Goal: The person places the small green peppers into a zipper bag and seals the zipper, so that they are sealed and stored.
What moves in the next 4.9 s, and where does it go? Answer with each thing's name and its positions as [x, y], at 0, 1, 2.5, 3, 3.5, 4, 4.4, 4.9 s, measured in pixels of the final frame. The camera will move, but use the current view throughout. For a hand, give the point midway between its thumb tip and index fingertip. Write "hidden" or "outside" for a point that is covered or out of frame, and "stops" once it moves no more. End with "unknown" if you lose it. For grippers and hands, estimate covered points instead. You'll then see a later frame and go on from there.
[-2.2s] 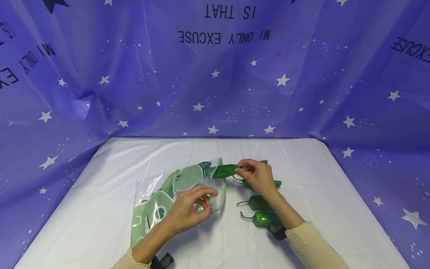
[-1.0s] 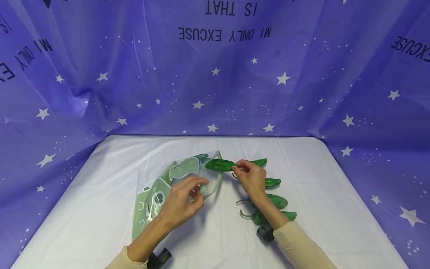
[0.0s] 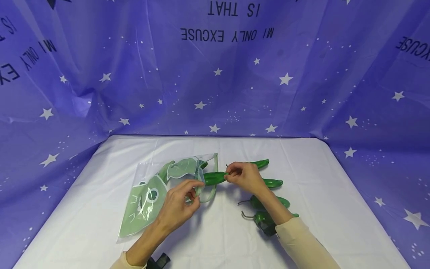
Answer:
small green pepper: [213, 179] [199, 176] [196, 178] [196, 178] [196, 178] [196, 178] [196, 178] hidden
small green pepper: [267, 183] [267, 183] [262, 183] [262, 182] [266, 178] [240, 180] [221, 184] [211, 182]
right hand: [224, 177] [208, 177] [278, 182] [278, 183] [283, 177] [258, 174] [235, 177] [221, 178]

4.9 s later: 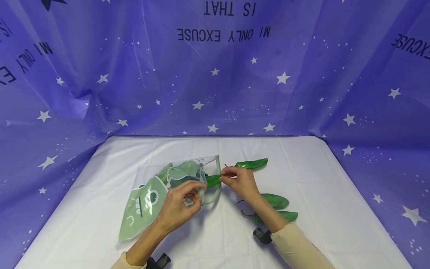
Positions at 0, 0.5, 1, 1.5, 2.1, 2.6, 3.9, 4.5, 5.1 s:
small green pepper: [209, 182] [200, 181] stops
small green pepper: [271, 202] [271, 202] [271, 202] [271, 202] [271, 202] [271, 202] [268, 199] [269, 193] [269, 184]
right hand: [219, 178] [209, 180] [207, 180] [215, 177] [268, 177] [285, 194] [283, 202] [285, 194] [286, 185]

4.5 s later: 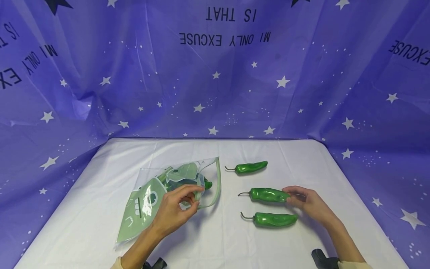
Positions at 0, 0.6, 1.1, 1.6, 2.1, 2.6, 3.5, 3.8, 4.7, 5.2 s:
small green pepper: [269, 195] [269, 186] [248, 179] [232, 184] [221, 182] [213, 183] [203, 184] [200, 185] hidden hidden
right hand: [285, 197] [286, 188] [263, 178] [244, 180] [231, 178] [221, 181] [210, 185] stops

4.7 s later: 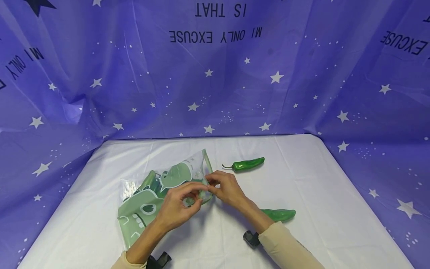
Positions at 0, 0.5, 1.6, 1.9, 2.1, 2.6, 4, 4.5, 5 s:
small green pepper: hidden hidden [199, 184] [193, 200] stops
small green pepper: [275, 215] [275, 215] [275, 215] [275, 215] [275, 215] [275, 215] [232, 185] [219, 186] [207, 189]
left hand: [203, 196] [204, 196] [196, 191] stops
right hand: [204, 185] [207, 183] [210, 182] [228, 178] [239, 179] [283, 201] [249, 181] [234, 182] [220, 187]

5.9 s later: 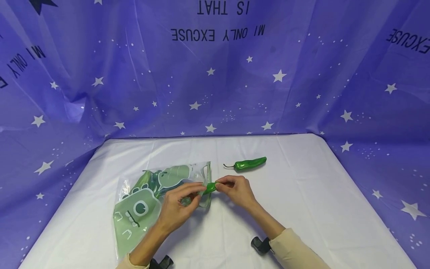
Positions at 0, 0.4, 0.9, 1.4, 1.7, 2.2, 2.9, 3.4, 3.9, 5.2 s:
small green pepper: [250, 164] [250, 164] [250, 164] [250, 164] [249, 165] [248, 163] [248, 169] [242, 179] [227, 186] [203, 188]
right hand: [214, 185] [215, 182] [209, 184] [253, 158] [259, 162] [260, 164] [264, 170] [261, 178] [244, 184] [209, 188]

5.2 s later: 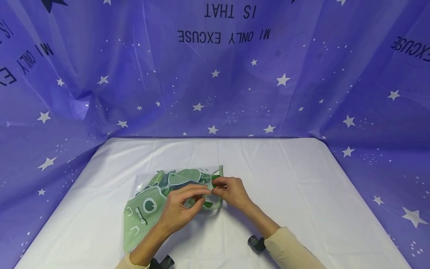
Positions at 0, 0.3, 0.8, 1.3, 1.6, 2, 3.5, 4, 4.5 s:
clear zipper bag with green dinosaur print: [171, 202] [170, 202] [169, 203] [170, 203] [170, 203] [170, 203] [171, 210] [173, 204] [180, 195]
left hand: [205, 198] [204, 197] [203, 197] [202, 197] [203, 197] [202, 198] [219, 243] [209, 251] [205, 225]
right hand: [211, 189] [210, 188] [209, 189] [211, 190] [213, 189] [215, 189] [218, 193] [221, 182] [222, 169]

